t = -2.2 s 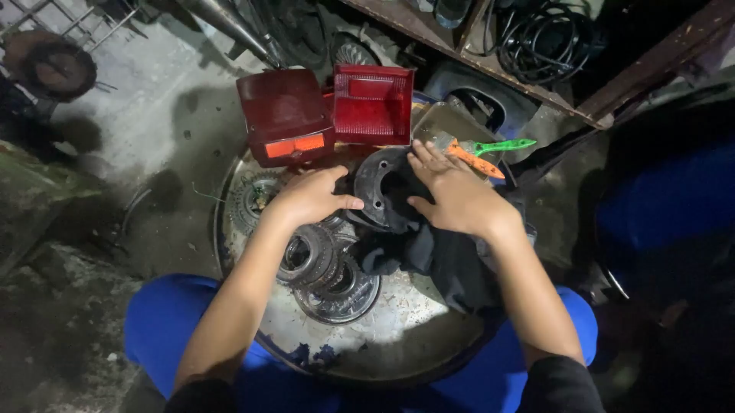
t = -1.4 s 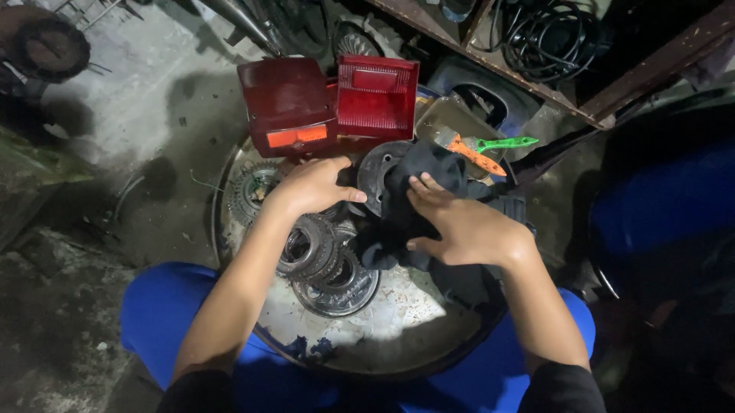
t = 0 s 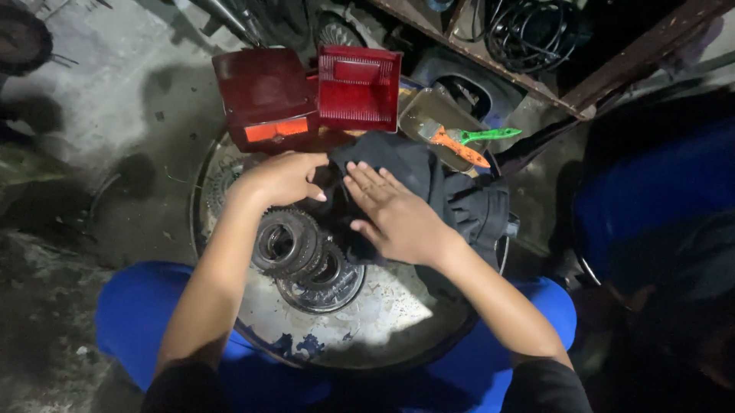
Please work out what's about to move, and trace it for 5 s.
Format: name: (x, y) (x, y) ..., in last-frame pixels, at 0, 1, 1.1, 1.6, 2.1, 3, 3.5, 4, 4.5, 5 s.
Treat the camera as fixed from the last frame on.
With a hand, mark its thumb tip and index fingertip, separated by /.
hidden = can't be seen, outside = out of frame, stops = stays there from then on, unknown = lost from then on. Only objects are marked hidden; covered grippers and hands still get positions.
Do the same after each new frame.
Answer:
dark gray cloth rag: (411, 202) (416, 219) (415, 218) (415, 225) stops
left hand: (321, 196)/(333, 157) (318, 186)/(326, 167) (318, 187)/(327, 171) (328, 208)/(334, 165) (335, 212)/(330, 175) (345, 216)/(332, 174) stops
right hand: (352, 228)/(347, 178) (424, 175)/(418, 150) (424, 173)/(416, 151) (412, 216)/(427, 167) (406, 210)/(426, 167) (406, 210)/(425, 165) (412, 203)/(428, 162) (392, 214)/(425, 179) (406, 210)/(435, 157) (404, 211)/(428, 140)

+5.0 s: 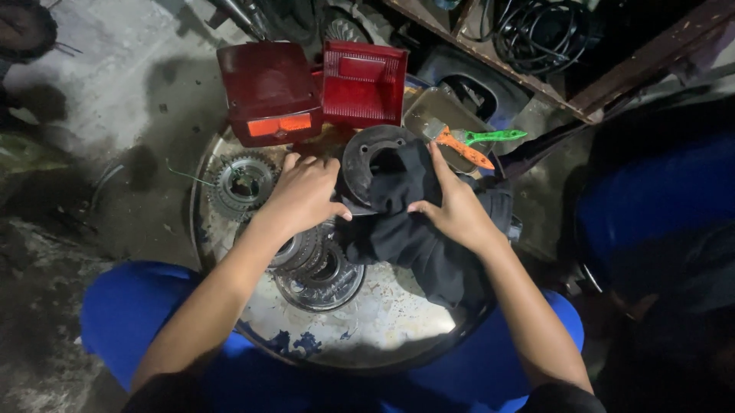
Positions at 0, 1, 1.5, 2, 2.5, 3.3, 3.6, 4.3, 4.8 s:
right hand: (406, 211)/(433, 140) (403, 207)/(447, 134) (403, 210)/(443, 133) (408, 209)/(448, 135) (414, 207)/(444, 138) (400, 214)/(435, 146) (406, 208)/(437, 140) stops

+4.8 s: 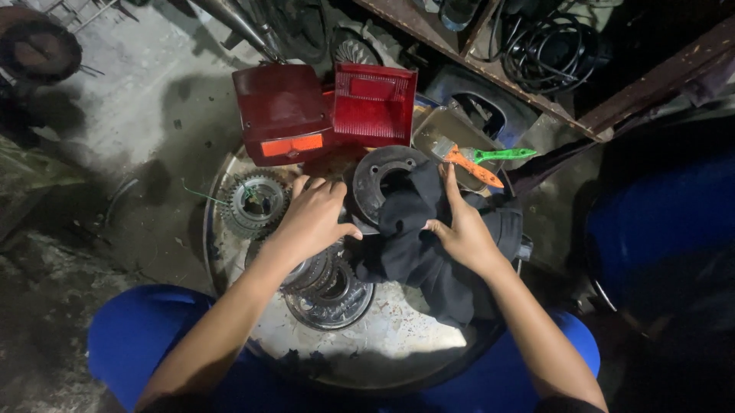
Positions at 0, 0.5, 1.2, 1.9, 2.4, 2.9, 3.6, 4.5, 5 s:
left hand: (355, 234)/(340, 203) (355, 234)/(340, 202) (356, 235)/(340, 204) (355, 232)/(340, 200) (354, 232)/(342, 192) (356, 233)/(344, 192) (356, 232)/(345, 194) (356, 235)/(342, 195) (320, 143)/(346, 148)

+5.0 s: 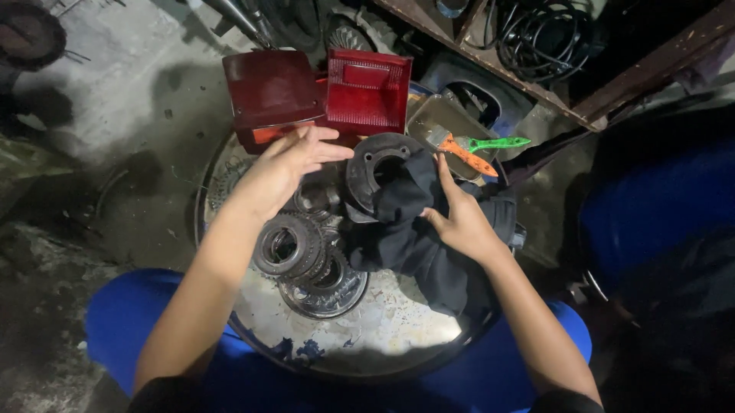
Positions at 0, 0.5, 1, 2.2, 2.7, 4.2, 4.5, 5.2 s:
left hand: (311, 125)/(339, 131) (311, 127)/(354, 140) (364, 178)/(372, 159) (366, 245)/(380, 199) (325, 211)/(321, 178) (334, 208)/(327, 189) stops

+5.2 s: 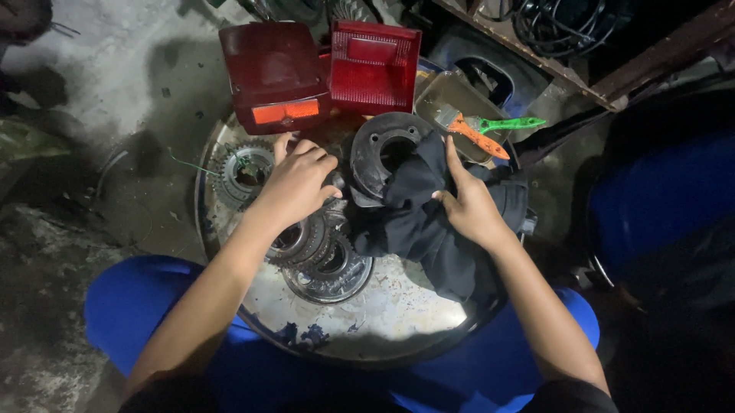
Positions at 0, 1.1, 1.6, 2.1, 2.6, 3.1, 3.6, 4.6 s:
right hand: (433, 198)/(448, 137) (421, 203)/(449, 138) (418, 203)/(451, 138) (419, 203)/(451, 138) (430, 198)/(450, 141) (435, 198)/(450, 142) (426, 200)/(447, 139) (417, 203)/(447, 135)

